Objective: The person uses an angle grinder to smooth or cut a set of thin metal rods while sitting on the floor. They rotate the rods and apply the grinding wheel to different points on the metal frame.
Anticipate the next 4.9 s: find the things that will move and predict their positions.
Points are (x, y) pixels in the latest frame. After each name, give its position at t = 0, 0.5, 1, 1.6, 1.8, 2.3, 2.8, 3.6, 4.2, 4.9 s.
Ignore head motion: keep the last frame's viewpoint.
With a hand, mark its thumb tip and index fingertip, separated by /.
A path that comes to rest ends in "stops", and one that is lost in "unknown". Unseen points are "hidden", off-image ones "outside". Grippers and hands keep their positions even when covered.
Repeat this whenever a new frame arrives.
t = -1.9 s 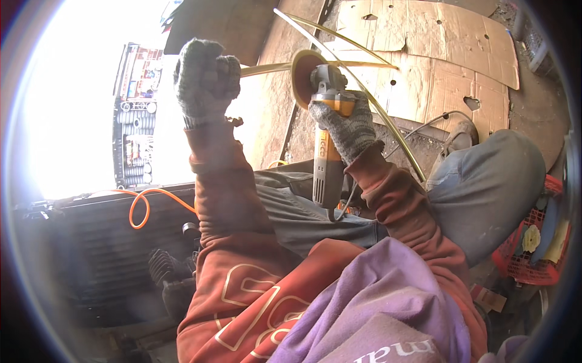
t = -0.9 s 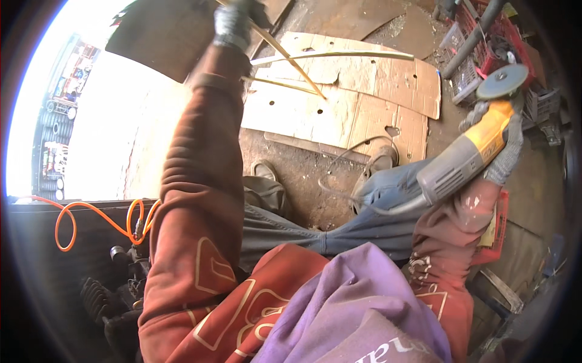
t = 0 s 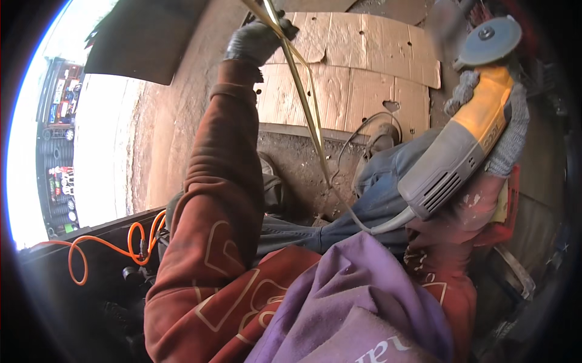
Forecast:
yellow and grey angle grinder: (468, 132) (459, 128) (461, 128) (292, 156) (253, 156) (235, 169) stops
brass-colored metal rod frame: (289, 47) (251, 53) (235, 48) (220, 73) (230, 72) (238, 100) (243, 102) (237, 100) (243, 99) (233, 101)
left hand: (279, 24)/(283, 17) outside outside (110, 15)/(114, 7) (113, 23)/(125, 21) (89, 103)/(98, 92) (89, 113)/(97, 97) (89, 108)/(95, 107) (95, 102)/(106, 94) (93, 107)/(106, 99)
right hand: (512, 102)/(479, 76) (508, 103)/(475, 78) (507, 89)/(473, 67) (286, 118)/(285, 105) (236, 126)/(247, 111) (217, 137)/(225, 126) (221, 138)/(227, 128) (215, 143)/(225, 128) (224, 136)/(235, 124) (216, 142)/(226, 126)

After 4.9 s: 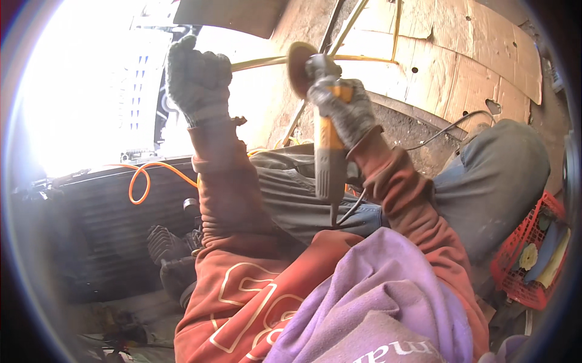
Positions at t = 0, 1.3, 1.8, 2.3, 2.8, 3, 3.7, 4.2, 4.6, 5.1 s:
yellow and grey angle grinder: (330, 127) (334, 127) (356, 107) (330, 127) (327, 133) (322, 136) (338, 128) (328, 128) (338, 126) (328, 128)
brass-colored metal rod frame: (334, 57) (333, 49) (338, 26) (323, 49) (322, 59) (316, 64) (330, 56) (330, 56) (335, 54) (331, 52)
left hand: (180, 47)/(194, 41) (185, 24)/(197, 16) (187, 4)/outside (209, 60)/(231, 74) (224, 83)/(238, 86) (226, 88)/(239, 91) (220, 76)/(241, 87) (213, 75)/(239, 85) (219, 68)/(243, 82) (216, 67)/(240, 83)
right hand: (311, 95)/(325, 82) (323, 92)/(334, 81) (349, 74)/(361, 62) (315, 106)/(326, 91) (309, 110)/(317, 97) (310, 111)/(318, 98) (322, 102)/(330, 93) (310, 105)/(323, 90) (320, 96)/(328, 88) (309, 109)/(320, 93)

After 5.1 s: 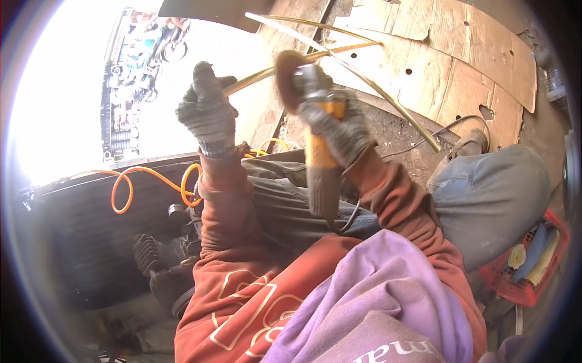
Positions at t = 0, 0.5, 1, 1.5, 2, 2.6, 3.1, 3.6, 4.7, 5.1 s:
yellow and grey angle grinder: (322, 134) (301, 148) (302, 144) (309, 139) (313, 134) (326, 132) (312, 136) (308, 141) (337, 125) (329, 134)
brass-colored metal rod frame: (327, 52) (316, 55) (318, 51) (316, 55) (317, 50) (329, 46) (324, 48) (324, 49) (298, 11) (302, 43)
left hand: (199, 67)/(225, 84) (195, 65)/(220, 76) (192, 63)/(218, 78) (198, 65)/(221, 81) (197, 54)/(220, 69) (208, 47)/(227, 65) (207, 58)/(224, 75) (204, 55)/(218, 70) outside (172, 49)/(190, 40)
right hand: (301, 114)/(313, 97) (290, 127)/(301, 108) (283, 132)/(299, 104) (300, 112)/(306, 93) (302, 113)/(312, 96) (310, 104)/(321, 91) (296, 116)/(308, 93) (288, 123)/(301, 94) (329, 98)/(334, 83) (318, 109)/(325, 89)

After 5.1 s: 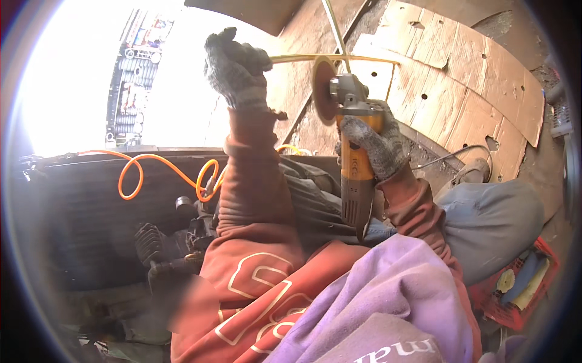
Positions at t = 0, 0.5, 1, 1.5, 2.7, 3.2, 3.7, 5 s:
yellow and grey angle grinder: (356, 147) (345, 138) (347, 126) (354, 126) (318, 142) (396, 123) (530, 178) (328, 129)
brass-colored metal rod frame: (344, 57) (342, 64) (334, 62) (333, 61) (328, 62) (335, 52) hidden (347, 52)
left hand: (216, 36)/(236, 31) (220, 65)/(236, 57) (211, 76)/(230, 66) (213, 72)/(226, 62) (203, 67)/(211, 64) (213, 17)/(245, 8) unknown
right hand: (352, 122)/(358, 105) (333, 111)/(345, 99) (337, 101)/(340, 98) (338, 104)/(351, 94) (303, 128)/(316, 104) (407, 83)/(389, 74) (553, 135)/(538, 125) (312, 108)/(328, 93)

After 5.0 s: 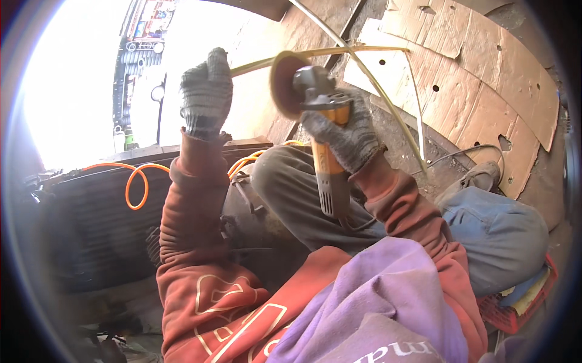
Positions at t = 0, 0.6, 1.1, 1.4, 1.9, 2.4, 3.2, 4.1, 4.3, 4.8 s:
yellow and grey angle grinder: (327, 138) (340, 130) (352, 127) (326, 137) (347, 129) (357, 123) (385, 122) (348, 126) (319, 138) (325, 135)
brass-colored metal rod frame: (347, 49) (343, 54) (347, 56) (344, 58) (351, 54) (352, 54) (340, 18) (345, 45) (340, 52) (342, 52)
left hand: (219, 62)/(220, 64) (213, 73)/(220, 98) (216, 78)/(223, 104) (216, 91)/(215, 93) (217, 70)/(219, 98) (223, 72)/(218, 85) outside (198, 58)/(207, 43) (193, 70)/(203, 57) (196, 72)/(203, 63)
right hand: (309, 117)/(327, 97) (322, 108)/(336, 92) (323, 101)/(337, 88) (302, 118)/(318, 95) (324, 107)/(338, 91) (345, 97)/(353, 84) (387, 97)/(388, 80) (334, 102)/(347, 87) (304, 122)/(323, 97) (306, 119)/(323, 95)

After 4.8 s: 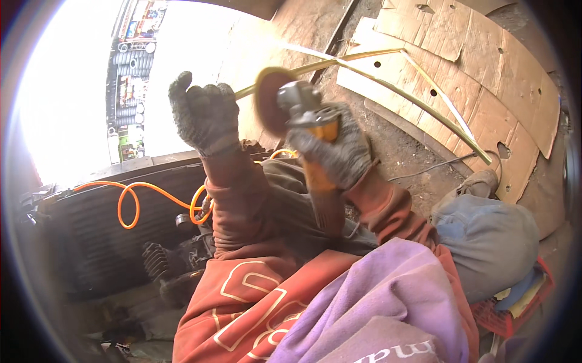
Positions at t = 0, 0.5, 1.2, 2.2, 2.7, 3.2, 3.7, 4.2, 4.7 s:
yellow and grey angle grinder: (318, 152) (342, 142) (349, 127) (361, 134) (502, 156) (451, 124) (450, 104) (449, 97) (446, 99)
brass-colored metal rod frame: (337, 60) (347, 59) (354, 59) (358, 54) (359, 19) (332, 51) (312, 49) (304, 50) (305, 42)
left hand: (179, 88)/(186, 77) (181, 91)/(191, 78) (183, 96)/(191, 79) (179, 75)/(190, 54) unknown
right hand: (298, 136)/(317, 108) (320, 113)/(335, 95) (336, 93)/(342, 86) (347, 106)/(360, 92) (513, 117)/(513, 103) (428, 126)/(447, 83) (418, 102)/(452, 56) (417, 71)/(436, 51) (414, 75)/(431, 52)

